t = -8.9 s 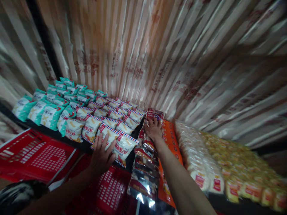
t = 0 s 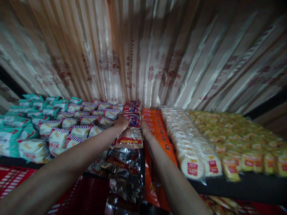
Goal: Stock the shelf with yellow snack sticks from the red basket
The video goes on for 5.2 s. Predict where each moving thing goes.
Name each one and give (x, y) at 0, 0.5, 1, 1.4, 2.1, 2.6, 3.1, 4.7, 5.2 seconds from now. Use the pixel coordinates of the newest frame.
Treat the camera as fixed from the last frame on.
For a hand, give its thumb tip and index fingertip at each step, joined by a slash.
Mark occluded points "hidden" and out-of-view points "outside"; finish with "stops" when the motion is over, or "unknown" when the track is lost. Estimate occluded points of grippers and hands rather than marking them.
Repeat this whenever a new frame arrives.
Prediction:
stack of dark red foil snack packets: hidden (128, 150) (129, 151) (129, 149) (125, 151) (121, 148) (117, 158) (123, 151) (123, 150)

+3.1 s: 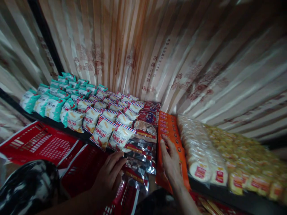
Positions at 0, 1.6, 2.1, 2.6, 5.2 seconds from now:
stack of dark red foil snack packets: (143, 145) (141, 141) (142, 141) (141, 140) (143, 138)
left hand: (119, 173)/(127, 160) (126, 179)/(133, 165) (126, 178)/(132, 163) stops
right hand: (162, 141)/(162, 136) (162, 130)/(156, 131) unknown

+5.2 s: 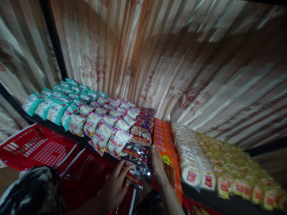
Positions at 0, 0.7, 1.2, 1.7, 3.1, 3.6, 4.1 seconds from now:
left hand: (124, 181)/(130, 165) (121, 186)/(127, 170) outside unknown
right hand: (153, 146)/(152, 141) (153, 156)/(155, 147) (164, 168)/(161, 159) (177, 186)/(170, 174) (178, 167)/(167, 162) (166, 142)/(160, 135) unknown

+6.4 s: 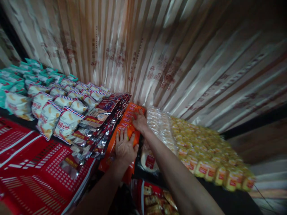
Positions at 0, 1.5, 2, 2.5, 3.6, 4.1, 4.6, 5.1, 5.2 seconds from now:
left hand: (137, 145)/(134, 133) (178, 162)/(175, 150) (178, 160)/(175, 147) (180, 165)/(174, 148) (179, 163)/(175, 148) (153, 150)/(154, 146) (132, 144)/(126, 134) (133, 144)/(130, 134) (133, 144)/(131, 134)
right hand: (134, 117)/(133, 112) (162, 120)/(160, 118) unknown

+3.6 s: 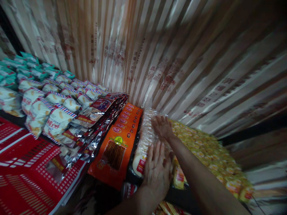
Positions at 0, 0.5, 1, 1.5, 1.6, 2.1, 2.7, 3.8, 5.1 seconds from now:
stack of orange snack stick packets: (118, 142) (118, 142) (119, 139) (118, 138) (118, 139) (118, 141) (118, 141) (115, 147) (115, 147)
left hand: (172, 169)/(170, 152) (146, 154)/(147, 149) (124, 146)/(120, 135) (125, 146)/(124, 136) (126, 147)/(125, 136) (126, 150)/(126, 138) (129, 149)/(125, 137) (140, 190)/(144, 179) outside

